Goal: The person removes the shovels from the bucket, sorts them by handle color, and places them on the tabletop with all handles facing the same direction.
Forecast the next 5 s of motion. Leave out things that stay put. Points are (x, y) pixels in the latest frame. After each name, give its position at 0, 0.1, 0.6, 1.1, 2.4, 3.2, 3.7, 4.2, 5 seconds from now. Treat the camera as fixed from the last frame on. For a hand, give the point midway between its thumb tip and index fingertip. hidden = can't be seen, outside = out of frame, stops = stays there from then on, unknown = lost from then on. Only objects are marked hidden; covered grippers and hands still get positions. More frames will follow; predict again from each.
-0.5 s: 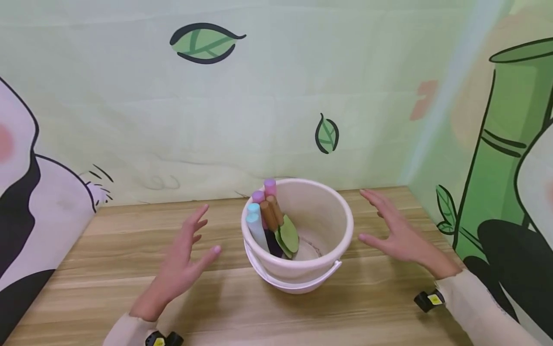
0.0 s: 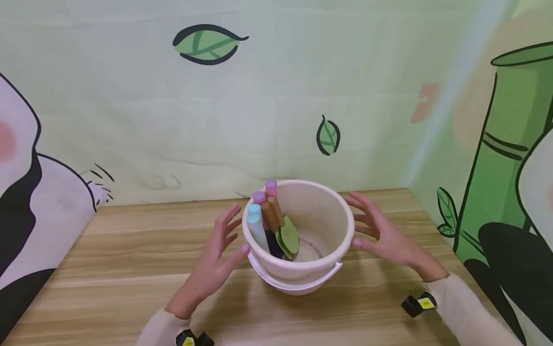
pale pink plastic bucket: (298, 237) (298, 237) (298, 238) (298, 237) (297, 238) (272, 240) (251, 241) (228, 242) (189, 246)
left hand: (243, 221) (246, 221) (250, 223) (251, 223) (249, 223) (226, 225) (204, 228) (183, 230) (145, 234)
right hand: (340, 213) (338, 214) (334, 215) (335, 215) (334, 214) (311, 215) (291, 216) (270, 215) (236, 216)

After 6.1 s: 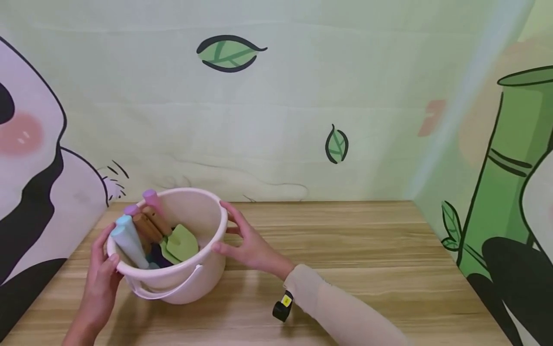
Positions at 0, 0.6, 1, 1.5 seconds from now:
right hand: (218, 217) (220, 207) (206, 196) (175, 196)

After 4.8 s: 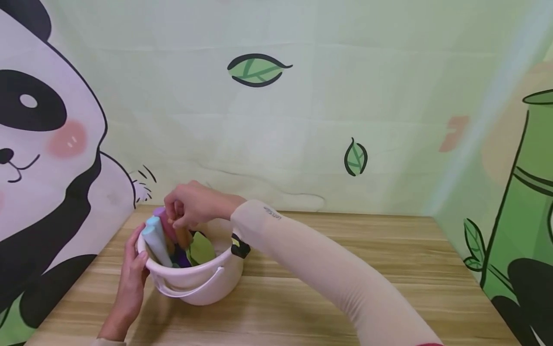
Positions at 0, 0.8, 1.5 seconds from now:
green shovel with wooden handle: (191, 237) (186, 242) (191, 200)
right hand: (179, 220) (176, 208) (187, 163)

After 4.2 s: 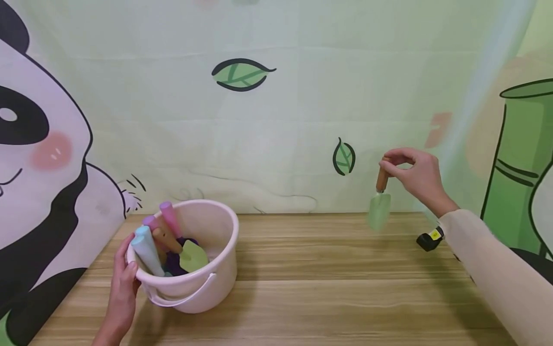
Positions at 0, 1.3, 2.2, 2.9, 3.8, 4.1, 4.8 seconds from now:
green shovel with wooden handle: (380, 194) (402, 236) (401, 245) (402, 253) stops
right hand: (370, 161) (385, 201) (381, 210) (379, 218) stops

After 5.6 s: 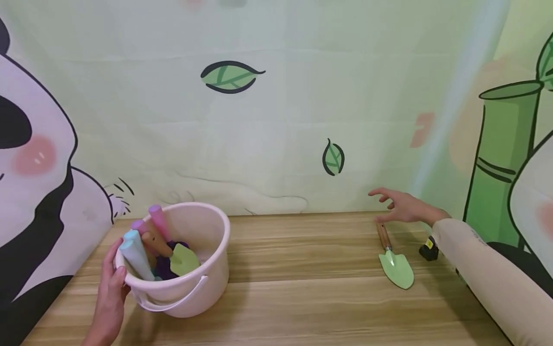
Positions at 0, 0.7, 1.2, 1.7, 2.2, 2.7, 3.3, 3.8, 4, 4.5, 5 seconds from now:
right hand: (360, 204) (340, 191) (320, 184) (299, 181) (280, 179) (251, 179) (226, 184) (197, 191) (183, 197) (166, 213) (155, 232)

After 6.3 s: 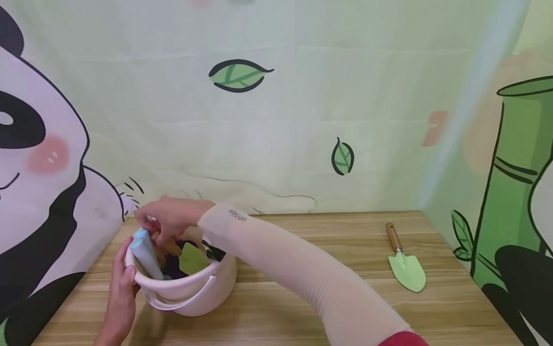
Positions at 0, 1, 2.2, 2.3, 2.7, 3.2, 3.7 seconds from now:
green shovel with wooden handle: (181, 254) (177, 249) (174, 239) (174, 235) (171, 223) (174, 217) (182, 204)
right hand: (160, 233) (167, 227) (171, 212) (169, 208) (164, 195) (167, 184) (176, 168)

